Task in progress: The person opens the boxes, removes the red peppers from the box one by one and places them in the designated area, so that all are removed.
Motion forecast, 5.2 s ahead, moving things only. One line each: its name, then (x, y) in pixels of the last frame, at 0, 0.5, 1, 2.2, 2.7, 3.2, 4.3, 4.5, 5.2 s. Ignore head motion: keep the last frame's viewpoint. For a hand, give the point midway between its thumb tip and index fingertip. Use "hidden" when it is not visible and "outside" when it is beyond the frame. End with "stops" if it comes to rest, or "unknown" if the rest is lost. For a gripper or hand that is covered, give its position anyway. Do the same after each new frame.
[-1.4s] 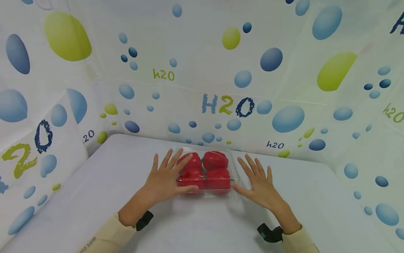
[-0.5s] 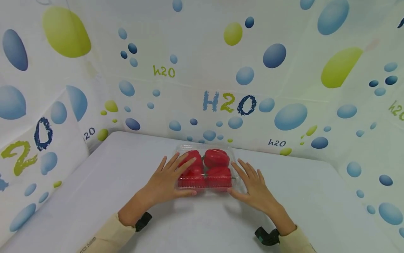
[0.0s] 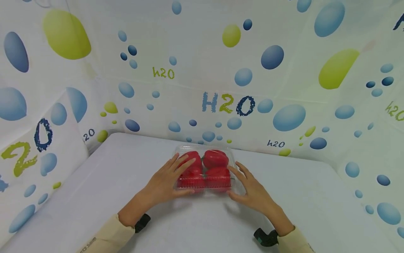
right hand: (223, 179) (224, 180) (224, 180) (226, 178) (227, 174) (230, 171) stops

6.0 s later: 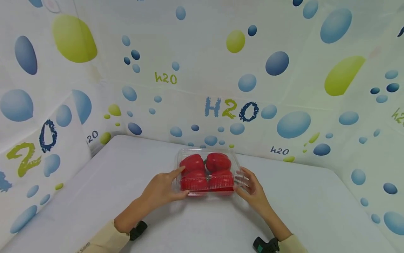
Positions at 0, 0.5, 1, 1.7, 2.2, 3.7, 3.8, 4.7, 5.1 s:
left hand: (182, 180) (181, 181) (179, 181) (179, 183) (178, 183) (173, 170) (173, 171) (176, 178) (177, 180)

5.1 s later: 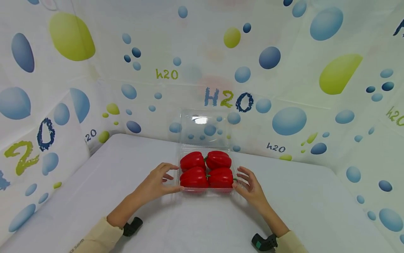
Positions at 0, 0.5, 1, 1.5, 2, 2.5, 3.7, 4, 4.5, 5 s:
right hand: (232, 176) (229, 177) (227, 176) (223, 177) stops

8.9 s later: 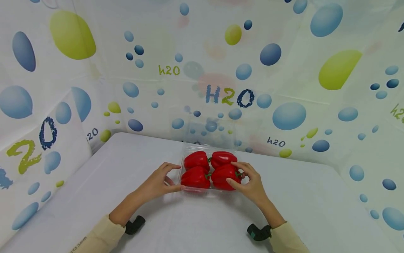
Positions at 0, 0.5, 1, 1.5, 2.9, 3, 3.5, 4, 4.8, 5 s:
red bell pepper: (225, 178) (226, 176) (225, 176) (224, 176) (214, 182) (213, 182) (209, 185) (205, 187) (201, 193) (199, 195)
right hand: (226, 171) (227, 169) (227, 169) (227, 169) (217, 176) (217, 176) (213, 180) (209, 183) (206, 188) (204, 189)

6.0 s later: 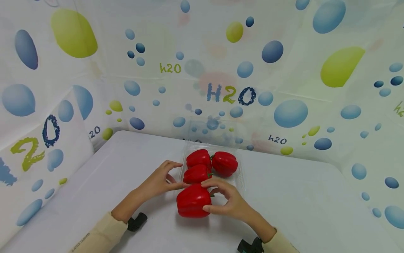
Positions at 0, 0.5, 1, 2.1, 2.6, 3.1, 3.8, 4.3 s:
red bell pepper: (194, 201) (189, 209) (187, 213) stops
right hand: (199, 196) (193, 204) (191, 209) (191, 210) (193, 208) (199, 197) (203, 188) (204, 181)

